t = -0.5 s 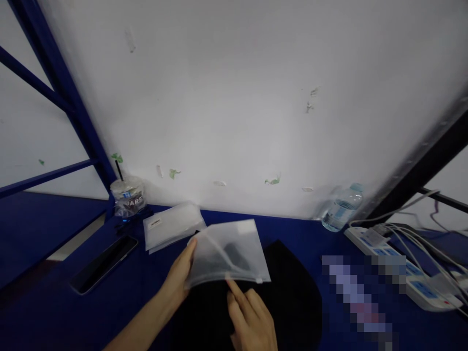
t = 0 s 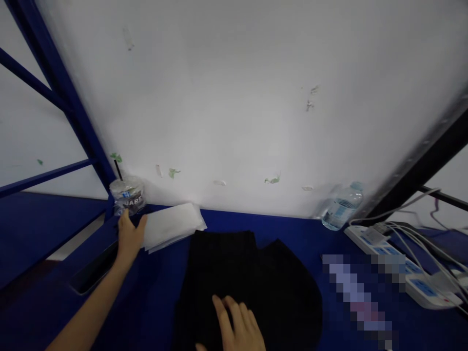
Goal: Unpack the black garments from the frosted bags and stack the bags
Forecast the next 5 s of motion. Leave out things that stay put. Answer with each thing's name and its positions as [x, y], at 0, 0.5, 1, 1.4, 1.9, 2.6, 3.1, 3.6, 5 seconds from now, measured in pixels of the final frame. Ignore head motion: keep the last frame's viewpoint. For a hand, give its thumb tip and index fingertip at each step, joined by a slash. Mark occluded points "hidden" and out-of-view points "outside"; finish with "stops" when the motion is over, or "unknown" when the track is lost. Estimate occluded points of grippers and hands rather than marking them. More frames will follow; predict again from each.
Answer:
black garment: [250, 291] [247, 298] [247, 297] [245, 299] [246, 305] [244, 297] [247, 292] [246, 294] [242, 288]
right hand: [200, 333]/[214, 295] [268, 278]/[267, 270] [273, 262]/[275, 252] [281, 258]/[278, 248] [306, 293]/[298, 281] [267, 276]/[260, 265] [276, 247]/[272, 242] [294, 236]/[290, 230] [280, 257]/[283, 242]

